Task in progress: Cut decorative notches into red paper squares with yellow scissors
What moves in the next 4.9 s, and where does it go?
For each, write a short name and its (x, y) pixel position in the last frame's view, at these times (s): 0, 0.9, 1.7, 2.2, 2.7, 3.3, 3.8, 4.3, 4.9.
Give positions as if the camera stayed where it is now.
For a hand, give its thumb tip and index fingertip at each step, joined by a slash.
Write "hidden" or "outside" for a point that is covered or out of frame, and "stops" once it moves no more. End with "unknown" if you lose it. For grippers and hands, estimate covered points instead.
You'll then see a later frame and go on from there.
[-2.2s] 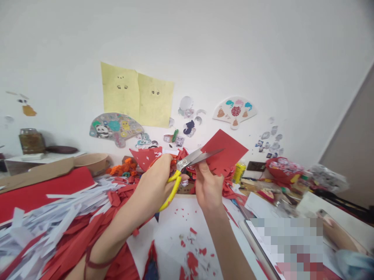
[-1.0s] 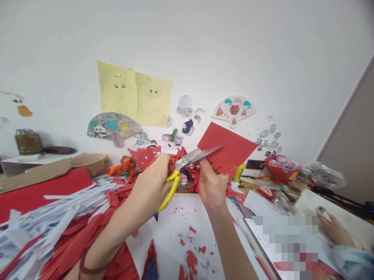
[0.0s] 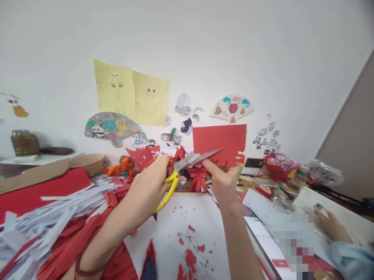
yellow-handled scissors: (177, 167) (171, 171) (158, 152) (154, 150) (162, 159) (171, 165) (172, 164) (176, 164) (178, 165)
notched red paper square: (220, 145) (233, 149) (187, 155) (179, 150) (207, 138) (196, 142) (198, 140) (203, 138) (205, 141)
left hand: (177, 174)/(167, 175) (167, 175)/(164, 170) (172, 156)/(167, 163) (172, 157)/(162, 157) (167, 166)/(161, 159) (177, 173)/(169, 167) (175, 171)/(170, 167) (181, 170)/(173, 170) (185, 172)/(176, 173)
right hand: (204, 158)/(213, 145) (222, 153)/(223, 154) (185, 170)/(182, 169) (182, 166)/(181, 167) (200, 153)/(199, 154) (192, 159)/(192, 154) (193, 158)/(193, 152) (195, 154)/(195, 153) (195, 155)/(196, 151)

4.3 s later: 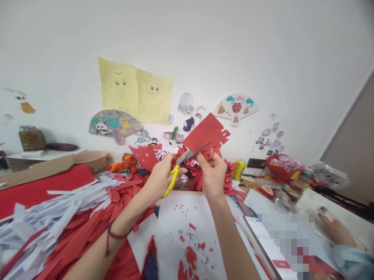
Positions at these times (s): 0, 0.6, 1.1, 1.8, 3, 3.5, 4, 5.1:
notched red paper square: (206, 137) (208, 140) (208, 140) (201, 141) (200, 142) (202, 136) (204, 134) (205, 134)
left hand: (184, 169)/(175, 168) (187, 170)/(178, 171) (187, 169)/(177, 171) (176, 173)/(163, 163) (169, 171)/(166, 167) (174, 170)/(171, 165) (178, 170)/(171, 169) (185, 169)/(175, 165)
right hand: (198, 153)/(198, 151) (198, 153)/(199, 149) (199, 153)/(199, 153) (202, 161)/(201, 161) (202, 161)/(200, 163) (201, 158)/(200, 160) (201, 155)/(199, 159) (205, 152)/(204, 147)

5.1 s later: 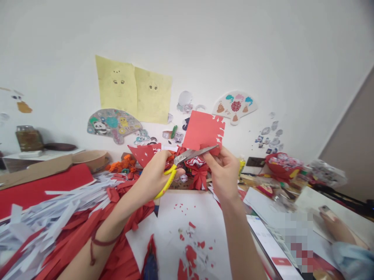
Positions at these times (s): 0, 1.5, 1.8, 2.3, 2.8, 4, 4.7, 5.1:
notched red paper square: (204, 132) (215, 132) (215, 130) (212, 128) (210, 127) (219, 136) (219, 146) (220, 148)
right hand: (204, 151)/(204, 145) (204, 150)/(206, 146) (204, 149)/(205, 146) (204, 150)/(205, 143) (205, 152)/(206, 145) (204, 152)/(204, 150) (200, 151)/(205, 140) (198, 152)/(210, 140)

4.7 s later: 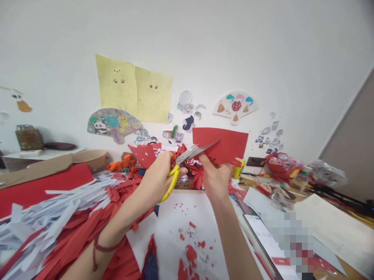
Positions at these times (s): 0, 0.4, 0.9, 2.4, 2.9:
yellow-handled scissors: (178, 162) (178, 161) (178, 162) (180, 163) (170, 159)
right hand: (201, 151)/(206, 140) (199, 152)/(211, 140) (201, 152)/(211, 140) (208, 153)/(210, 144) (211, 150)/(215, 141)

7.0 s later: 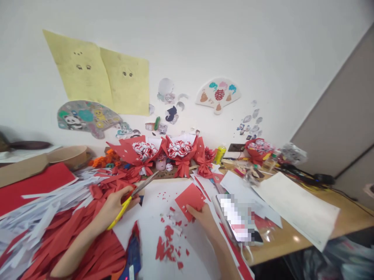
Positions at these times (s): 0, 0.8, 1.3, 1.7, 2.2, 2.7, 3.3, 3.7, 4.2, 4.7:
yellow-handled scissors: (133, 194) (134, 197) (136, 197) (138, 198) (138, 198) (133, 184) (135, 160) (124, 163) (142, 160) (134, 160)
notched red paper square: (191, 201) (190, 214) (190, 213) (190, 213) (190, 214) (184, 198) (156, 163) (151, 164) (163, 159) (157, 156)
left hand: (140, 201)/(136, 200) (135, 201)/(131, 199) (134, 201)/(131, 198) (135, 203)/(132, 198) (135, 203)/(133, 197) (139, 190)/(135, 188) (150, 170)/(139, 168) (145, 170)/(131, 174) (156, 165)/(146, 167) (151, 161)/(142, 165)
right hand: (188, 205)/(192, 215) (189, 217)/(200, 228) (188, 218)/(199, 229) (189, 219)/(200, 229) (187, 220)/(197, 229) (180, 205)/(179, 204) (161, 170)/(162, 170) (154, 193)/(151, 182) (159, 175)/(159, 170) (160, 173)/(163, 173)

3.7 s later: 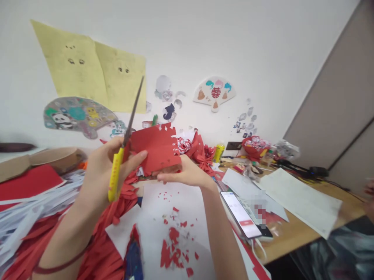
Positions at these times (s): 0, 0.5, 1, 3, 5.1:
yellow-handled scissors: (124, 145) (144, 145) (135, 145) (114, 134) hidden
notched red paper square: (155, 149) (166, 145) (160, 142) (142, 133) (145, 137)
left hand: (149, 153)/(132, 158) (160, 151)/(149, 153) (154, 147)/(143, 152) (139, 137)/(132, 142) unknown
right hand: (159, 179)/(155, 171) (163, 162)/(162, 159) (165, 159)/(166, 161) (157, 145)/(159, 137) (155, 151)/(155, 157)

